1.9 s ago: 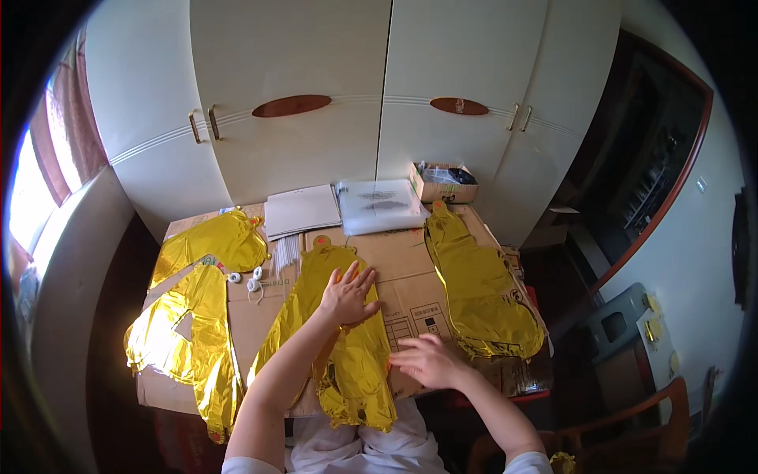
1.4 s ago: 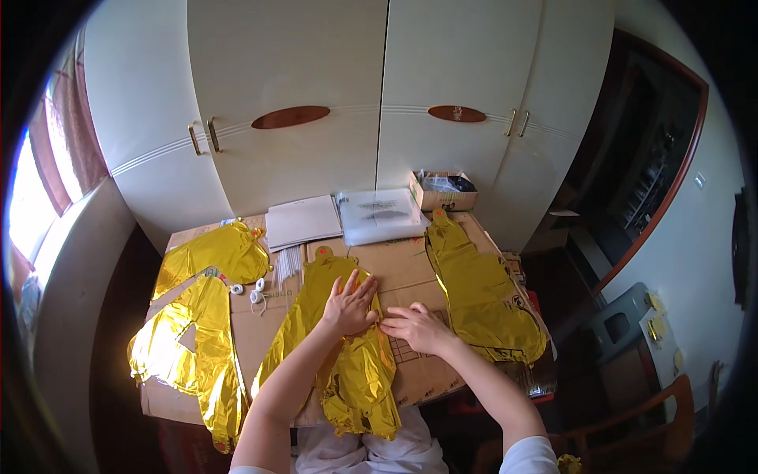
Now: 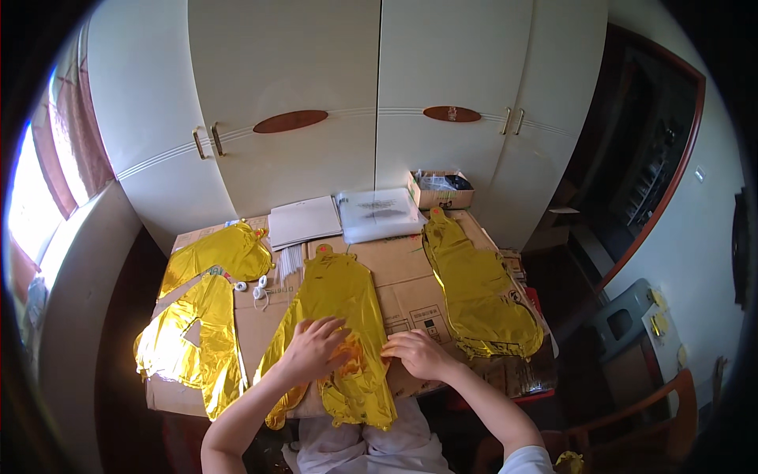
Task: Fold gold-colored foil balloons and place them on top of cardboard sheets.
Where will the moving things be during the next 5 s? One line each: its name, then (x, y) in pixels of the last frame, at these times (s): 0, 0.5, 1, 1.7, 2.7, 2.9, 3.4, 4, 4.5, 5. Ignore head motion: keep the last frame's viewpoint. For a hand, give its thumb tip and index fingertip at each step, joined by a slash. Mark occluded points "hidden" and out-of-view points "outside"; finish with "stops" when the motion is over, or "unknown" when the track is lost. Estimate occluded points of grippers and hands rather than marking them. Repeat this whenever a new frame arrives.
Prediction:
left hand: (347, 355)/(347, 328) (303, 373)/(300, 352) (321, 361)/(320, 342) (332, 356)/(334, 338) (322, 345)/(314, 318) (323, 349)/(314, 326) (321, 332)/(318, 312) (319, 331)/(317, 310) (319, 331)/(317, 310) (378, 322)/(377, 298)
right hand: (400, 354)/(386, 353) (396, 337)/(386, 324) (393, 330)/(384, 319) (386, 339)/(382, 322) (375, 311)/(376, 290) (371, 312)/(372, 290) unknown

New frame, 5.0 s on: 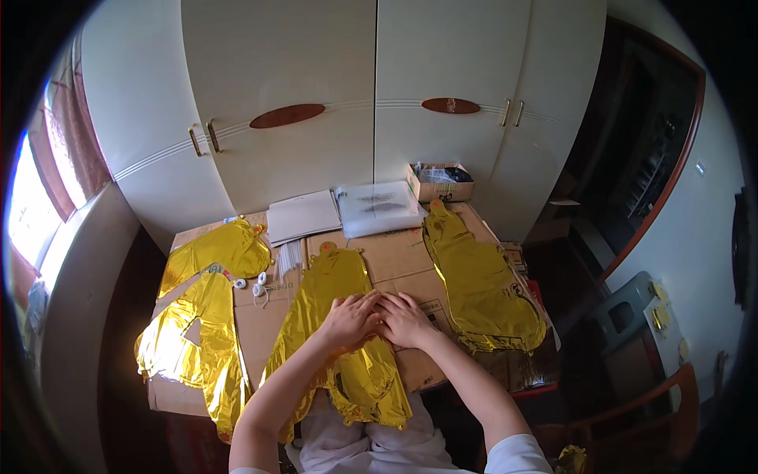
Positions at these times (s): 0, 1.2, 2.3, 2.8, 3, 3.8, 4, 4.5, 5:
left hand: (378, 317)/(376, 293) (377, 331)/(374, 293) (376, 331)/(373, 289) stops
right hand: (376, 326)/(374, 303) (406, 364)/(402, 342) (401, 371)/(396, 359) (395, 378)/(393, 356) (395, 380)/(392, 355) (396, 380)/(393, 359) (396, 380)/(393, 360) (396, 378)/(393, 363) (380, 311)/(378, 303)

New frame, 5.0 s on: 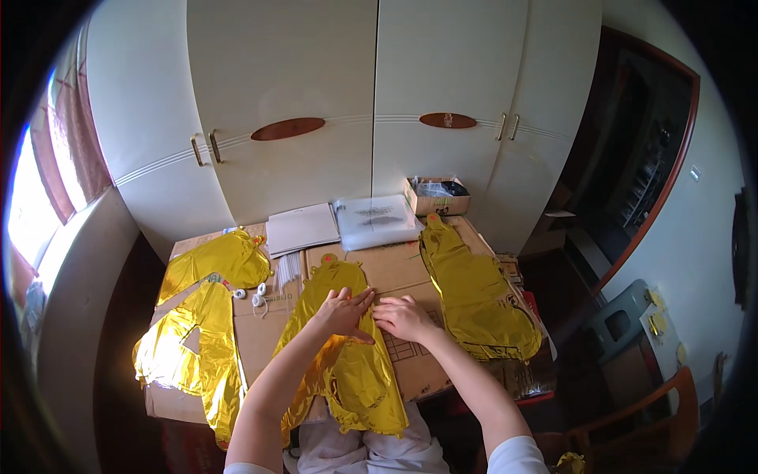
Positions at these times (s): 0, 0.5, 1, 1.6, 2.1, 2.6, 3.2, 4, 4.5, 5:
gold foil balloon: (347, 345) (346, 345) (346, 345) (347, 341) (340, 341) (344, 339) (331, 344) (340, 344) (348, 344) (350, 341)
left hand: (369, 345)/(372, 291) (369, 345)/(371, 291) (370, 343)/(370, 291) (371, 297)/(366, 277) (307, 360)/(307, 345) (330, 360)/(333, 343) (261, 448)/(251, 449) (337, 426)/(330, 420) (337, 380)/(329, 364) (322, 335)/(310, 305)
right hand: (378, 322)/(375, 314) (396, 359)/(387, 351) (405, 382)/(395, 374) (401, 380)/(395, 374) (387, 338)/(383, 317) (381, 340)/(379, 320) (349, 353)/(342, 329) (330, 339)/(328, 324) (352, 351)/(358, 344) (355, 350)/(357, 346)

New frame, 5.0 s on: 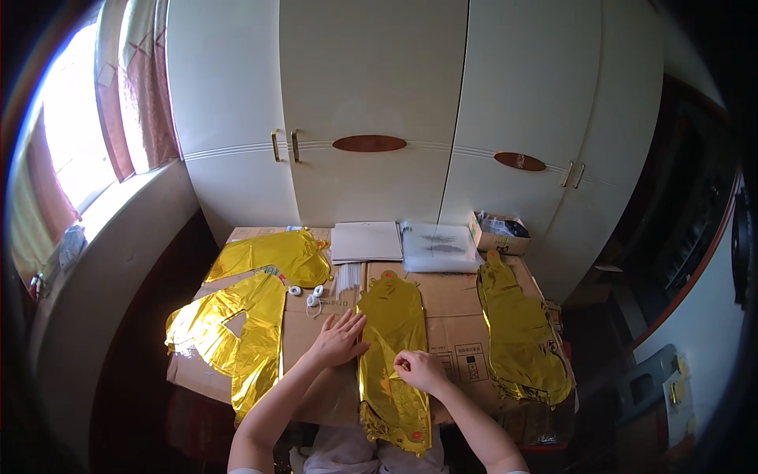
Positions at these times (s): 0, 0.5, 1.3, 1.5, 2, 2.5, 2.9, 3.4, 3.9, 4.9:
gold foil balloon: (393, 357) (394, 357) (393, 355) (395, 356) (394, 356) (394, 356) (393, 356) (397, 355) (401, 355) (412, 357)
right hand: (397, 366)/(399, 363) (399, 370)/(399, 366) (400, 370)/(399, 366) (400, 371)/(400, 367) (401, 372)/(400, 369) (426, 344)/(436, 327) (418, 343)/(433, 326) (425, 309)/(433, 312) (428, 309)/(436, 309) (397, 395)/(391, 373)

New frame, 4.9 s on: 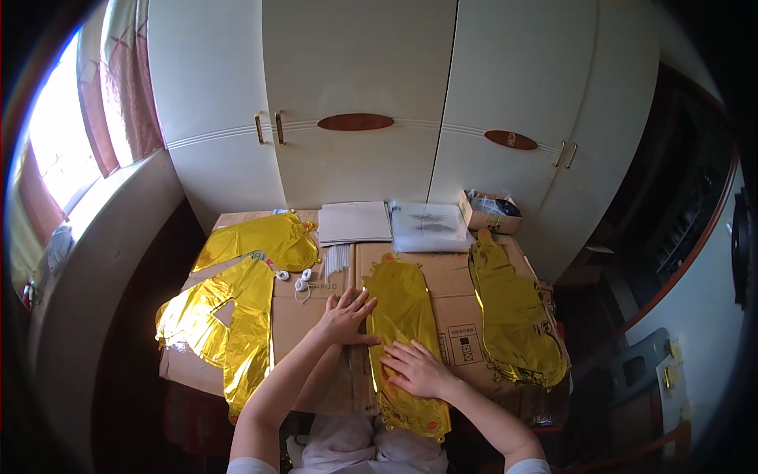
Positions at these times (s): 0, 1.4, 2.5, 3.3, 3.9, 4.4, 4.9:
right hand: (390, 380)/(384, 357) (386, 398)/(370, 387) (383, 400)/(365, 391) (384, 402)/(365, 392) (384, 403)/(364, 392) (384, 403)/(367, 388) (385, 408)/(367, 399)

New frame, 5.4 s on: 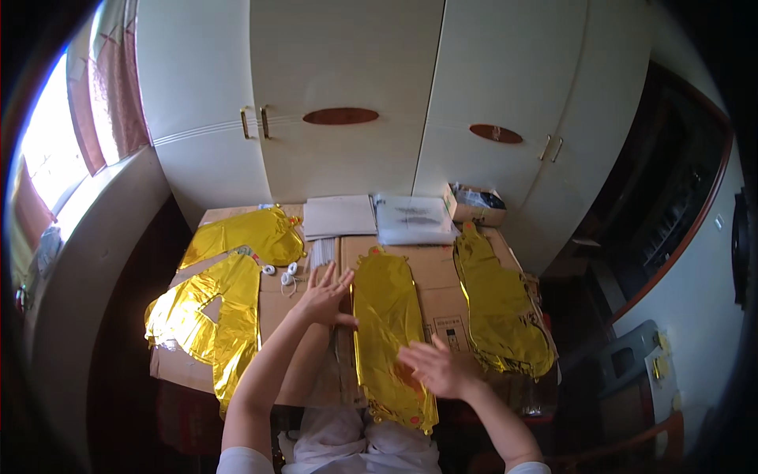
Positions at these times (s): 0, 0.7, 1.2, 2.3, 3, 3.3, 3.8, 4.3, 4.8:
white cardboard sheet: (340, 216) (340, 216) (340, 216) (342, 213) (346, 212) (395, 314) (391, 329) stops
left hand: (357, 324)/(348, 270) (375, 422)/(385, 379) (357, 395)/(359, 351) (331, 236)/(326, 231) (328, 234)/(325, 232) (370, 344)/(383, 336) (366, 344)/(367, 318) (363, 343)/(377, 321) (372, 352)/(381, 324)
right hand: (414, 375)/(399, 357) (440, 405)/(416, 382) (451, 405)/(441, 365) (425, 349)/(426, 328) (431, 342)/(432, 323) (445, 318)/(446, 304) (429, 337)/(431, 321) (430, 338)/(434, 323) (417, 347)/(407, 334)

